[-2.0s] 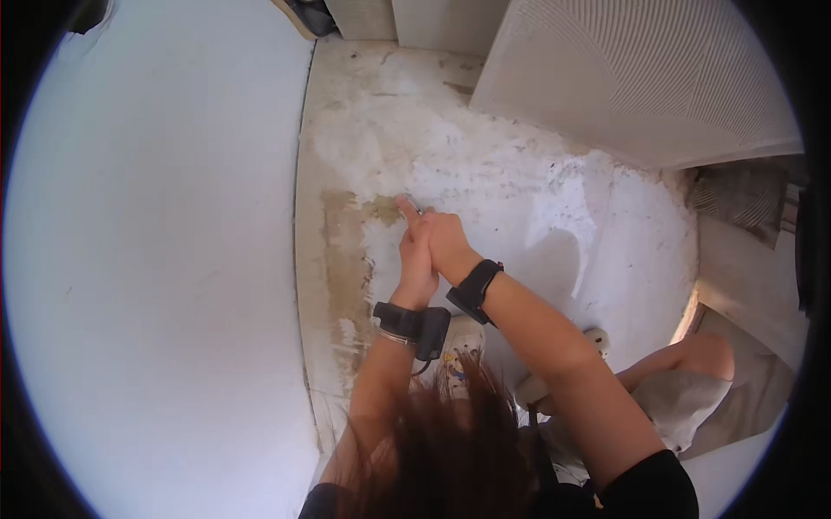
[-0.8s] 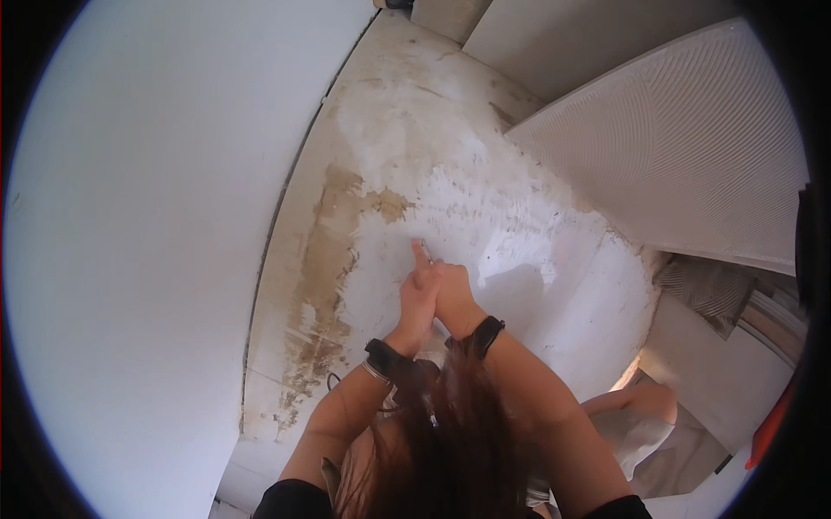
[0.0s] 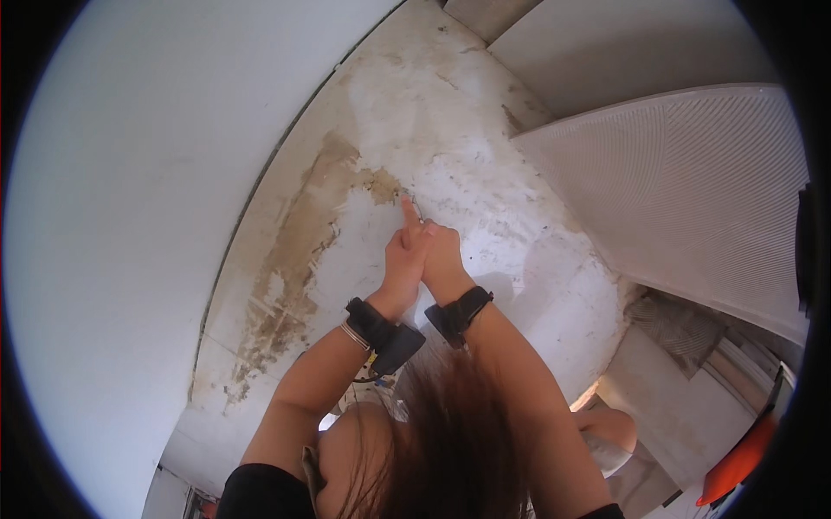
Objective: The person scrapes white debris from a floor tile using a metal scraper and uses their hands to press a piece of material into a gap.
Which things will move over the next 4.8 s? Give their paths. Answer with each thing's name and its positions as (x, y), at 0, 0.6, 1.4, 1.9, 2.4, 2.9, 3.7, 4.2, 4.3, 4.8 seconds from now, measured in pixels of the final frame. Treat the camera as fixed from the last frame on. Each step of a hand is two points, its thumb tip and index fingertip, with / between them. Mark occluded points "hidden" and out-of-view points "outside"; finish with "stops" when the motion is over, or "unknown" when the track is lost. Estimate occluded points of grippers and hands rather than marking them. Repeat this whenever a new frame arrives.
small metal scraper: (417, 214) (424, 248) (406, 218) (401, 221) (399, 235) (418, 278) (439, 231) (444, 234) (448, 214) (446, 220)
left hand: (429, 229)/(427, 234) (439, 267)/(429, 264) (413, 231)/(411, 237) (411, 231)/(409, 238) (405, 243)/(408, 252) (429, 294)/(423, 293) (451, 249)/(445, 249) (455, 247)/(450, 248) (458, 229)/(453, 231) (456, 231)/(454, 234)
right hand: (406, 238)/(406, 200) (412, 270)/(415, 233) (396, 248)/(393, 208) (393, 248)/(390, 209) (392, 265)/(387, 223) (406, 299)/(411, 264) (426, 257)/(433, 230) (429, 255)/(434, 216) (433, 238)/(437, 198) (431, 241)/(434, 204)

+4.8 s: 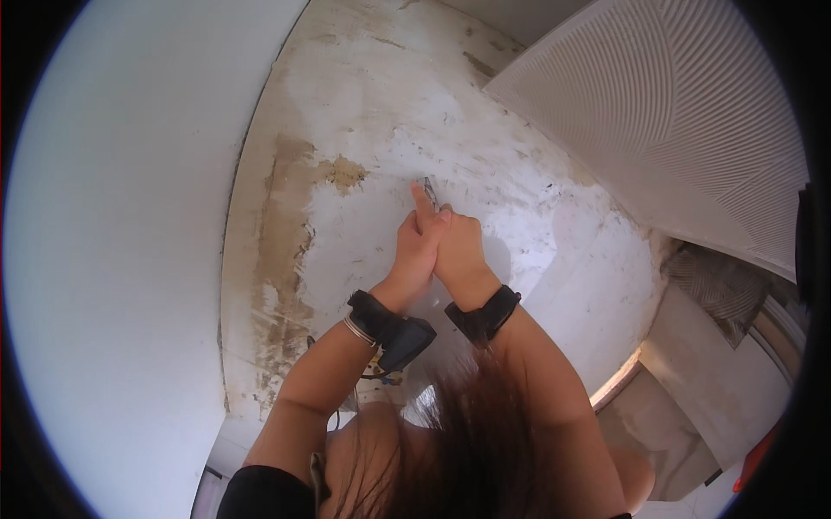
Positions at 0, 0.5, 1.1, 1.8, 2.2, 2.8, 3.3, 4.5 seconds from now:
small metal scraper: (431, 196) (440, 182) (432, 150) (601, 250) (567, 205) (573, 192) (559, 187) (558, 210)
left hand: (441, 207)/(444, 210) (458, 194)/(453, 200) (446, 166)/(447, 171) (513, 183)/(503, 194) (542, 124)/(521, 131) (588, 194)/(575, 199) (572, 185)/(558, 192) (571, 208)/(557, 212)
right hand: (420, 222)/(416, 180) (430, 208)/(427, 172) (422, 185)/(417, 148) (597, 263)/(596, 241) (558, 232)/(565, 200) (550, 213)/(566, 191) (546, 213)/(552, 202) (540, 233)/(544, 230)

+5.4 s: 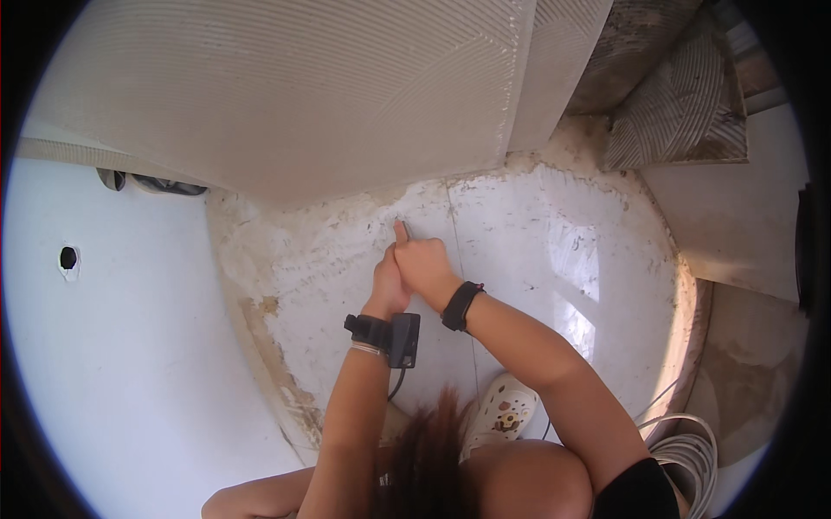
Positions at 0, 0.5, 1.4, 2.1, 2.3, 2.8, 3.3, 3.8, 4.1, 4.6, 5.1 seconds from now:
small metal scraper: (405, 232) (381, 246) (391, 257) (398, 252) (386, 232) (384, 238) (383, 245) (381, 243) (387, 259) (386, 255) (387, 252)
left hand: (393, 239)/(412, 241) (377, 248)/(386, 263) (382, 251)/(401, 271) (387, 245)/(403, 268) (376, 225)/(397, 248) (376, 236)/(396, 247) (371, 239)/(395, 254) (371, 238)/(394, 254) (378, 256)/(393, 265) (375, 250)/(394, 262) (377, 246)/(394, 260)
right hand: (403, 259)/(402, 224) (381, 283)/(381, 261) (387, 291)/(386, 253) (388, 288)/(395, 275) (379, 270)/(386, 261) (381, 273)/(383, 267) (380, 279)/(382, 262) (379, 281)/(382, 267) (385, 289)/(385, 271) (385, 289)/(385, 277) (384, 287)/(387, 278)

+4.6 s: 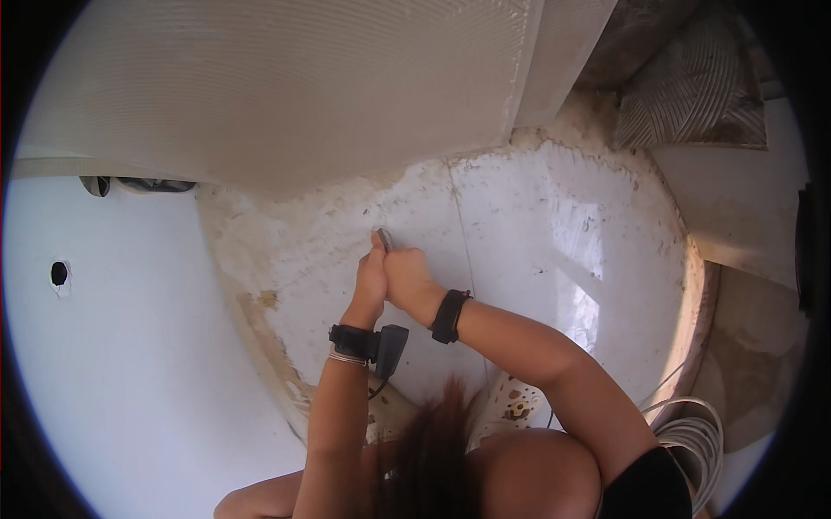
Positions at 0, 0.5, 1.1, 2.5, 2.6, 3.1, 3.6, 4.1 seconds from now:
small metal scraper: (387, 241) (388, 237) (379, 235) (457, 221) (452, 231) (438, 229) stops
left hand: (375, 236)/(395, 248) (377, 232)/(395, 246) (366, 226)/(390, 247) (450, 218)/(458, 250) (445, 229)/(452, 260) (430, 225)/(443, 255) (436, 226)/(446, 263) (432, 220)/(445, 257)
right hand: (387, 277)/(387, 264) (386, 275)/(389, 264) (388, 277)/(383, 252) (452, 286)/(453, 259) (450, 298)/(451, 276) (440, 293)/(440, 276) (439, 293)/(439, 272) (436, 285)/(438, 273)

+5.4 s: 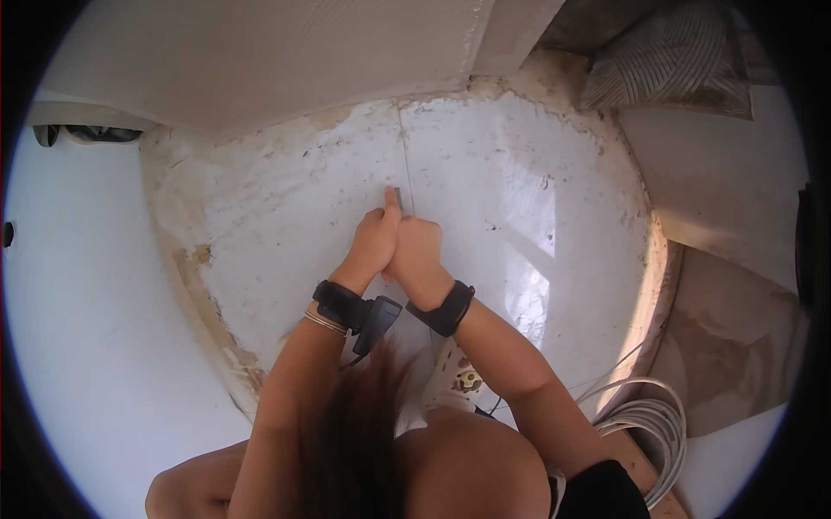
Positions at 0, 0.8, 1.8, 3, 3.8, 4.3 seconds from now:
small metal scraper: (399, 201) (407, 162) (400, 155) (405, 156) (407, 157) (407, 173)
left hand: (388, 189)/(391, 224) (400, 153)/(399, 193) (394, 144)/(404, 187) (399, 143)/(404, 186) (400, 142)/(405, 188) (401, 158)/(410, 206)
right hand: (388, 260)/(389, 234) (395, 225)/(398, 210) (390, 216)/(400, 152) (386, 213)/(391, 200) (386, 213)/(392, 204) (390, 223)/(396, 210)

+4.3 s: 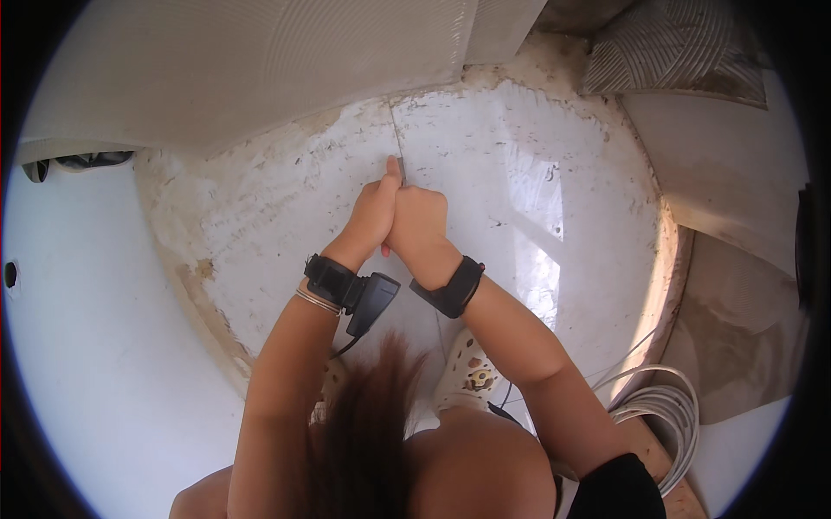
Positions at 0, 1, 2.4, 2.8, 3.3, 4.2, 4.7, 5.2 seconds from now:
small metal scraper: (401, 171) (405, 124) (422, 164) (426, 177) (415, 111) (443, 170) (432, 125) (433, 111)
left hand: (394, 157)/(408, 206) (397, 115)/(406, 165) (412, 154)/(417, 194) (415, 163)/(425, 209) (402, 104)/(417, 152) (433, 157)/(437, 203) (424, 118)/(432, 167) (426, 106)/(435, 150)
right hand: (388, 225)/(393, 210) (390, 187)/(401, 171) (406, 216)/(414, 197) (409, 230)/(419, 203) (398, 170)/(408, 139) (422, 222)/(434, 198) (413, 184)/(423, 156) (413, 164)/(423, 158)

